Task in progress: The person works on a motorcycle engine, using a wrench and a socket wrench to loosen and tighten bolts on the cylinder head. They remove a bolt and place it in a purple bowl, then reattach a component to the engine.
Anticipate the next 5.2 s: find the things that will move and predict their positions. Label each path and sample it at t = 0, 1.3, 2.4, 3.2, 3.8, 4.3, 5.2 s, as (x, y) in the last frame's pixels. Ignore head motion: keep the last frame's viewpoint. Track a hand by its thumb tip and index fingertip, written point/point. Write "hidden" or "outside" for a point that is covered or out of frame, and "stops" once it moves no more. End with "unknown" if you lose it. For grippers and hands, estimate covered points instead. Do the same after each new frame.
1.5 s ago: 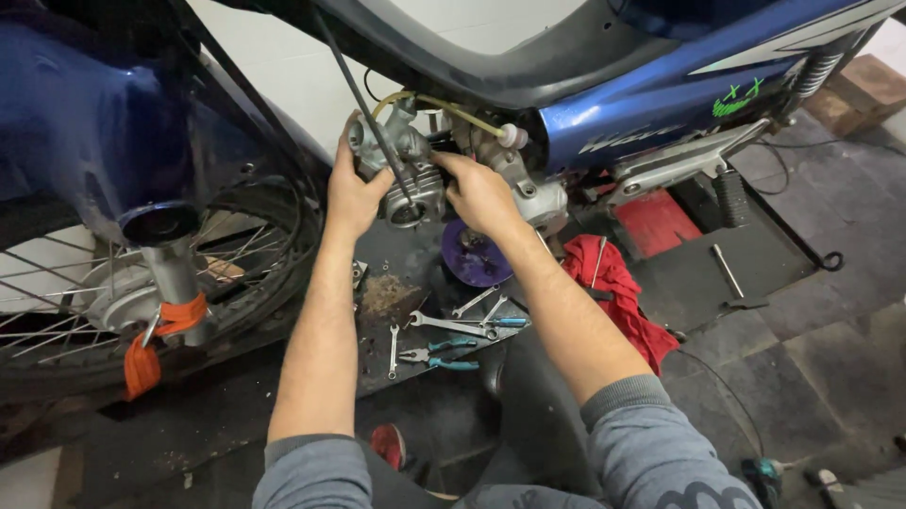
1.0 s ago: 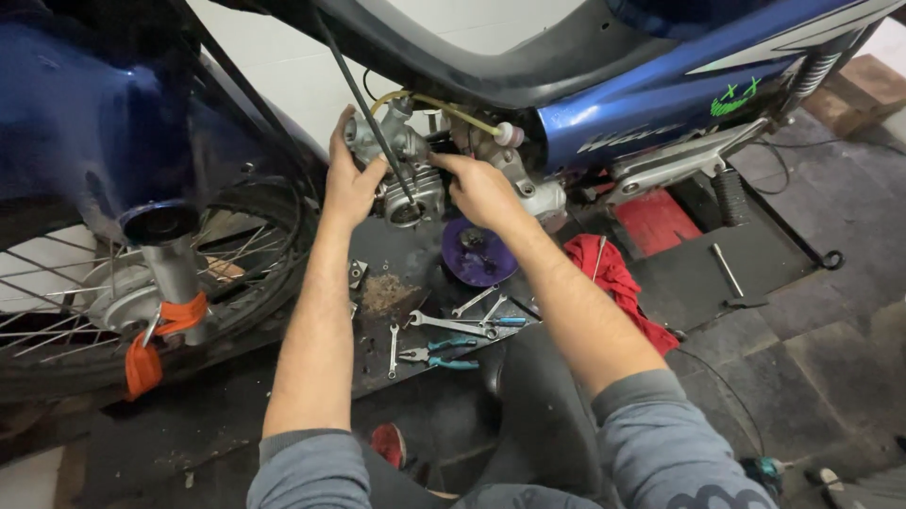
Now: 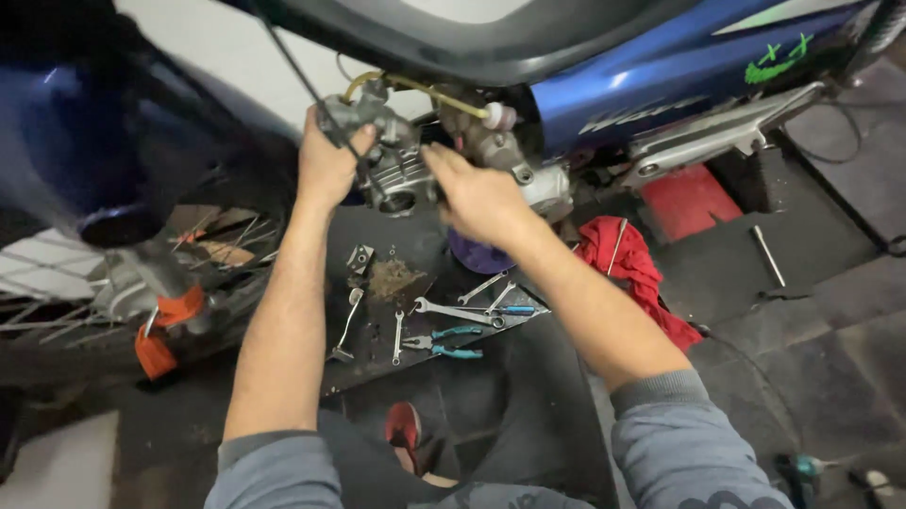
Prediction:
silver cylinder head with carburetor: (385, 153) (366, 175) (387, 158) (382, 139) (381, 145) (385, 150) (396, 152)
left hand: (373, 130)/(342, 102) (328, 140)/(310, 120) (368, 122)/(342, 98) (374, 112)/(332, 84) (375, 116)/(332, 88) (373, 120)/(341, 94) (371, 122)/(345, 103)
right hand: (451, 208)/(429, 148) (409, 404)/(398, 392) (413, 397)/(403, 385) (408, 395)/(399, 383) (405, 393)/(395, 384) (409, 397)/(401, 386) (400, 381)/(389, 376)

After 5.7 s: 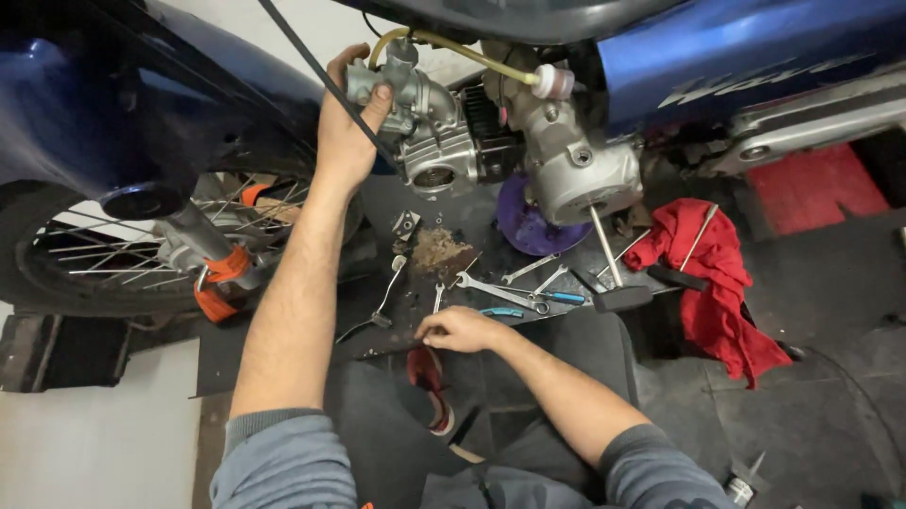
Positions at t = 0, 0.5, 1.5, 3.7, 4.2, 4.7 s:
silver cylinder head with carburetor: (422, 122) (421, 122) (425, 125) hidden (445, 137) (439, 136)
right hand: (428, 344)/(421, 337) (432, 339)/(424, 334) (432, 340)/(424, 334) (599, 250)/(604, 237) (594, 246)/(596, 238) (590, 248)/(591, 240)

